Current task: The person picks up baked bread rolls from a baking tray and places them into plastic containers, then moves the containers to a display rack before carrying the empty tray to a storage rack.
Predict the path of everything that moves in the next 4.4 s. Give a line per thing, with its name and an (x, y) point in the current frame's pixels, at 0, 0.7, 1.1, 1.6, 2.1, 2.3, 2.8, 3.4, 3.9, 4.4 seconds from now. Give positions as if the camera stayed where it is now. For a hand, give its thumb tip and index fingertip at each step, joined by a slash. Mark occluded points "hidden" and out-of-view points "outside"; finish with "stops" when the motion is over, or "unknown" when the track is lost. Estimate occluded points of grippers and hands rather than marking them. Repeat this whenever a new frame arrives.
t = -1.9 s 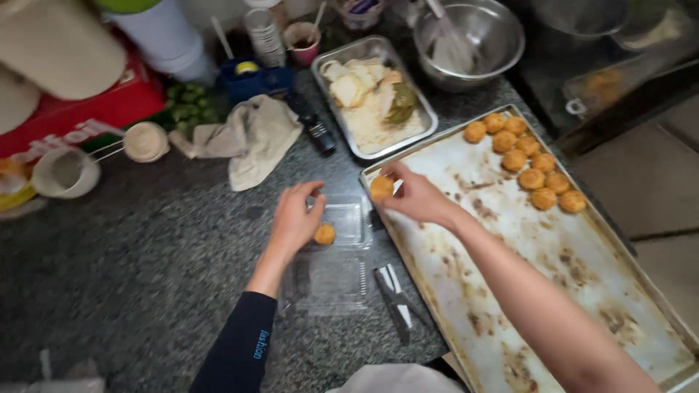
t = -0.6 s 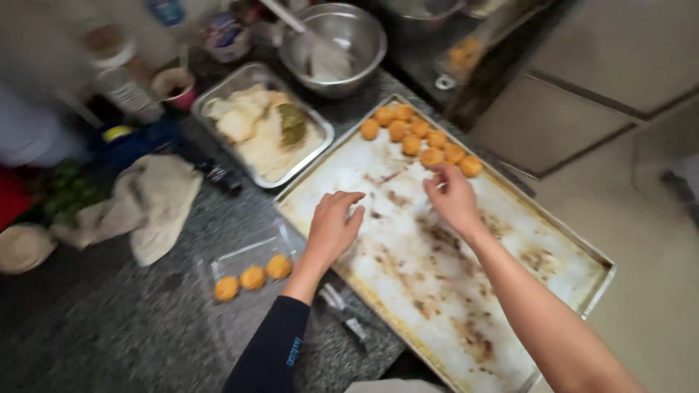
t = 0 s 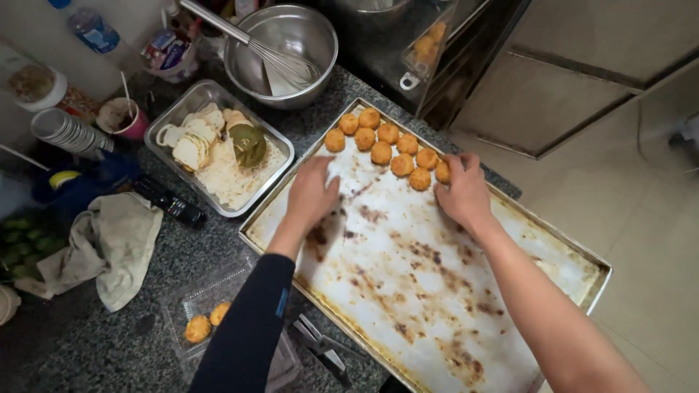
golden bread roll: (335, 140) (326, 179) (315, 238) (307, 237) (211, 251) (200, 260) stops
golden bread roll: (443, 171) (377, 222) (347, 241) (329, 245) (309, 250) (309, 250) (309, 250) (343, 224) (181, 260) (166, 271)
left hand: (337, 179)/(332, 157) (332, 187)/(323, 168) (317, 250)/(312, 225) (199, 257)/(186, 233) (166, 293)/(163, 281) (173, 297)/(171, 284) (120, 291)/(114, 277) (224, 251)/(225, 240) (147, 280)/(143, 271) (149, 283)/(145, 274)
right hand: (437, 186)/(445, 157) (373, 229)/(378, 214) (340, 254)/(348, 220) (296, 259)/(295, 235) (160, 280)/(188, 252) (143, 289)/(170, 263) (177, 254)/(195, 240) (342, 230)/(354, 206) (192, 260)/(211, 234) (182, 274)/(195, 250)

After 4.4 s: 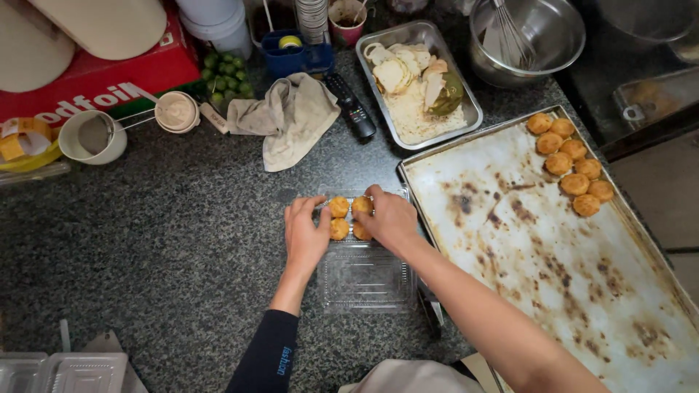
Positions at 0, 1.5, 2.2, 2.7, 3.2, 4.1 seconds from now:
golden bread roll: (362, 206) (378, 241) stops
golden bread roll: (575, 183) (576, 202) (530, 223) (455, 217) (367, 220) (396, 219)
golden bread roll: (587, 204) (586, 230) (564, 237) (476, 220) (386, 219) (412, 218)
left hand: (327, 210)/(323, 201) (569, 213)/(585, 192) (526, 231)/(534, 214) (461, 236)/(459, 202) (367, 236)/(365, 206) (394, 231)/(397, 201)
right hand: (355, 214)/(369, 197) (571, 235)/(598, 215) (554, 243)/(566, 227) (480, 230)/(470, 207) (385, 232)/(380, 208) (416, 229)/(419, 209)

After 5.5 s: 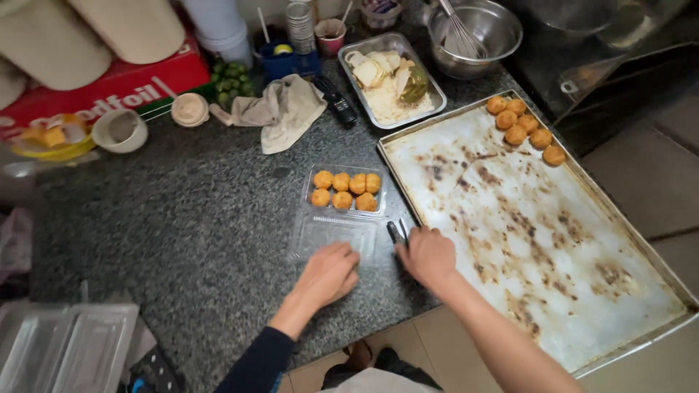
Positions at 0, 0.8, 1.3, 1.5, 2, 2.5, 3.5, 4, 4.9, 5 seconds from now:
clear plastic clamshell container: (341, 216) (308, 277) (340, 265) (355, 271) (362, 267) (363, 266) (336, 238) (345, 238) (363, 236) (363, 235)
black and silver stapler: (399, 235) (396, 248) (408, 278) (408, 293) (394, 297) (392, 295) (425, 270) (409, 293) (402, 288) (401, 287)
left hand: (352, 274)/(351, 265) (299, 277)/(273, 257) (338, 274)/(326, 244) (357, 282)/(355, 253) (363, 278)/(365, 252) (365, 278)/(368, 250) (350, 284)/(346, 292) (369, 280)/(373, 288) (383, 283)/(385, 293) (383, 283)/(385, 293)
right hand: (396, 245)/(417, 240) (407, 225)/(384, 243) (419, 258)/(400, 286) (417, 274)/(412, 310) (403, 293)/(417, 320) (401, 291)/(416, 316) (439, 256)/(422, 284) (418, 285)/(426, 318) (411, 285)/(423, 315) (411, 285)/(424, 316)

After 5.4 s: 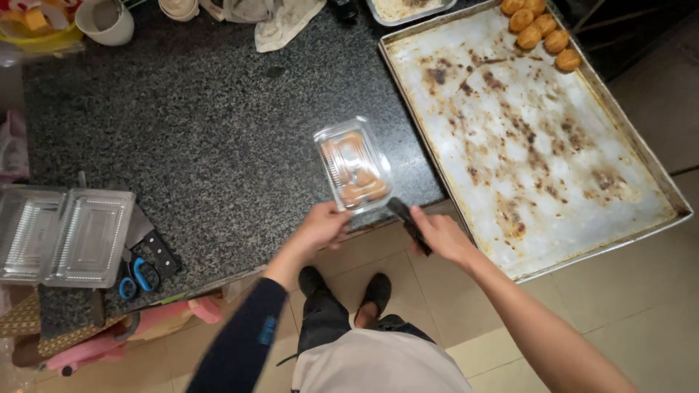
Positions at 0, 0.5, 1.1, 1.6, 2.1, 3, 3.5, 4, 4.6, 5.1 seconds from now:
clear plastic clamshell container: (352, 166) (343, 213) (325, 211) (331, 208) (324, 207) (282, 226) (244, 243) outside hidden hidden
black and silver stapler: (408, 224) (416, 211) (401, 225) (399, 222) (393, 217) (368, 196) stops
left hand: (349, 213)/(348, 221) (343, 183)/(340, 167) (378, 195)/(376, 196) (388, 202)/(386, 204) (381, 194)/(378, 195) (264, 221)/(252, 228) (233, 261)/(218, 249) outside unknown
right hand: (412, 211)/(419, 248) (433, 194)/(415, 227) (412, 217)/(419, 246) (410, 216)/(421, 239) (404, 213)/(415, 237) (331, 203)/(339, 189) (271, 236)/(278, 224) outside unknown

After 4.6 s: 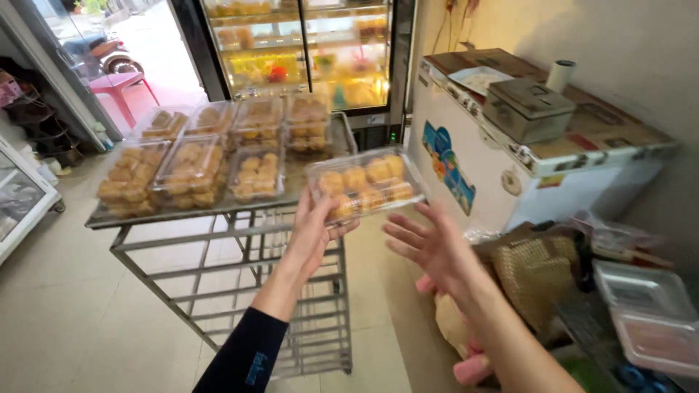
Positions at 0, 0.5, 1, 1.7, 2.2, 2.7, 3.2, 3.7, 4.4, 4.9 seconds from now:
clear plastic clamshell container: (364, 187) (272, 149) (251, 160) (252, 171) (252, 171) hidden hidden hidden hidden hidden
clear plastic clamshell container: (647, 317) (647, 317) (647, 317) (647, 317) (647, 317) (647, 317) (647, 317) (629, 299) (644, 303) (636, 300)
left hand: (332, 198)/(327, 178) (224, 180)/(193, 156) (193, 192)/(160, 168) (258, 201)/(256, 188) (524, 303)/(525, 257) outside (688, 353)/(681, 346) (693, 371)/(682, 356) outside outside/(694, 362)
right hand: (446, 194)/(413, 206) (306, 143)/(312, 146) (280, 148)/(294, 158) (320, 146)/(334, 160) (493, 250)/(447, 247) outside outside outside outside outside

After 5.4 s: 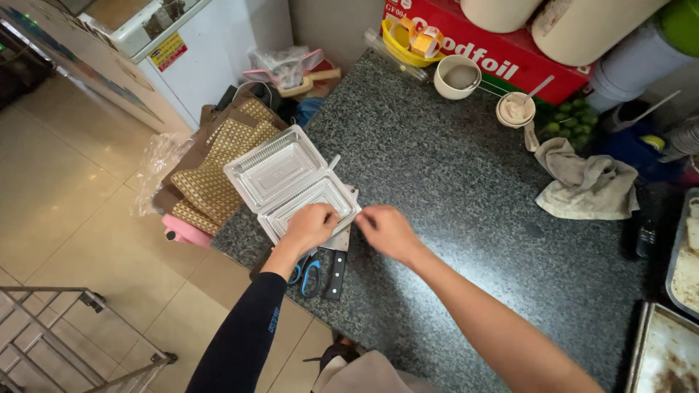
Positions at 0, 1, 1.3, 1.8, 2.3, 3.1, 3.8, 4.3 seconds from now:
clear plastic clamshell container: (292, 188) (326, 119) (448, 142) (538, 234) (589, 265) (565, 287) stops
black and silver stapler: (533, 350) (533, 350) (539, 341) (550, 326) (593, 353) outside stops
left hand: (337, 217)/(334, 218) (327, 132)/(321, 128) (473, 195)/(491, 178) (547, 296)/(562, 294) (590, 322)/(605, 326) outside outside outside
right hand: (360, 216)/(362, 218) (342, 238)/(341, 217) (453, 233)/(464, 213) (567, 349)/(586, 320) (623, 361)/(678, 354) outside outside outside

